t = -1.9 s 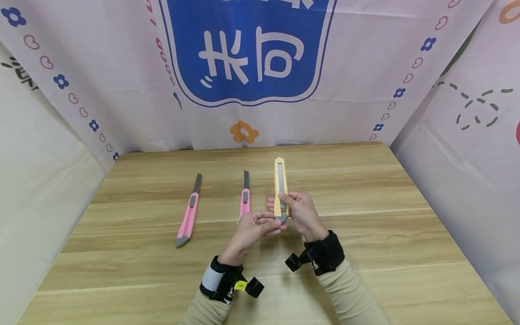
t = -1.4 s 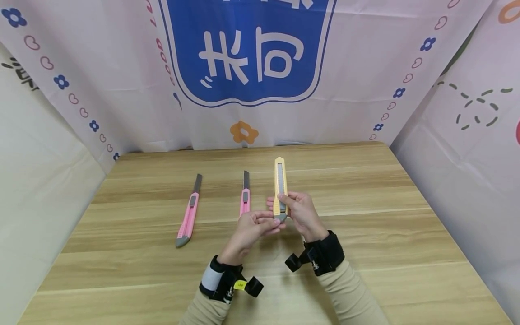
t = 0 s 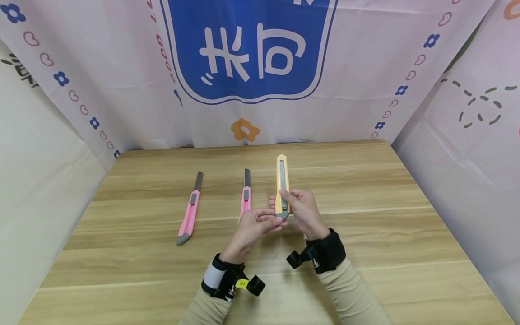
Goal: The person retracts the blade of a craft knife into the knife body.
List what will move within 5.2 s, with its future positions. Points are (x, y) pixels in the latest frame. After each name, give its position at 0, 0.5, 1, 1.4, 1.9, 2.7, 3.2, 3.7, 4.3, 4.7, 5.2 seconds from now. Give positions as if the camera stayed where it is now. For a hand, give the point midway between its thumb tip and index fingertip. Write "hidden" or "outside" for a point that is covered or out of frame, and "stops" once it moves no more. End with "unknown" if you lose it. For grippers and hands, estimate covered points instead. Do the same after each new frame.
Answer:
yellow craft knife: (283, 187) (282, 185) (283, 188) (289, 190) (308, 191) (316, 197) stops
left hand: (273, 217) (272, 215) (274, 219) (278, 222) (275, 219) (275, 218) (274, 219) (274, 218) (271, 217) (260, 211) (242, 206)
right hand: (271, 190) (269, 190) (272, 195) (280, 197) (299, 198) (309, 209) (307, 210) (305, 212) (304, 213) (304, 210) (306, 205)

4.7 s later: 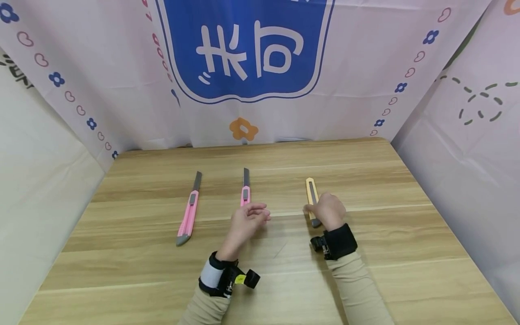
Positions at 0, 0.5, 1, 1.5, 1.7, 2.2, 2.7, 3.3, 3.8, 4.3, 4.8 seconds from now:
yellow craft knife: (313, 200) (313, 200) (313, 200) (313, 201) (313, 200) (313, 201) (309, 212) stops
pink craft knife: (245, 200) (245, 200) (245, 200) (245, 203) (245, 202) (244, 203) (244, 197) (262, 191) (275, 190) (279, 189) (287, 185)
left hand: (259, 211) (241, 206) (240, 221) (240, 225) (240, 225) (239, 225) (240, 220) (254, 212) (266, 213) (269, 213) (277, 214)
right hand: (304, 210) (306, 204) (303, 201) (306, 201) (307, 200) (306, 202) (304, 200) (286, 193) (271, 192) (273, 192) (281, 187)

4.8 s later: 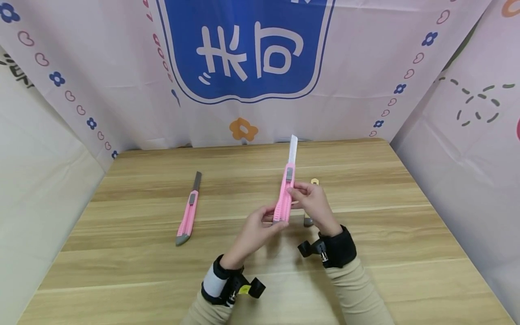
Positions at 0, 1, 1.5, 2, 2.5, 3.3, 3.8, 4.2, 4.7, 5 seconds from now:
pink craft knife: (287, 185) (286, 183) (297, 190) stops
left hand: (276, 214) (278, 220) (284, 227) stops
right hand: (281, 187) (286, 181) stops

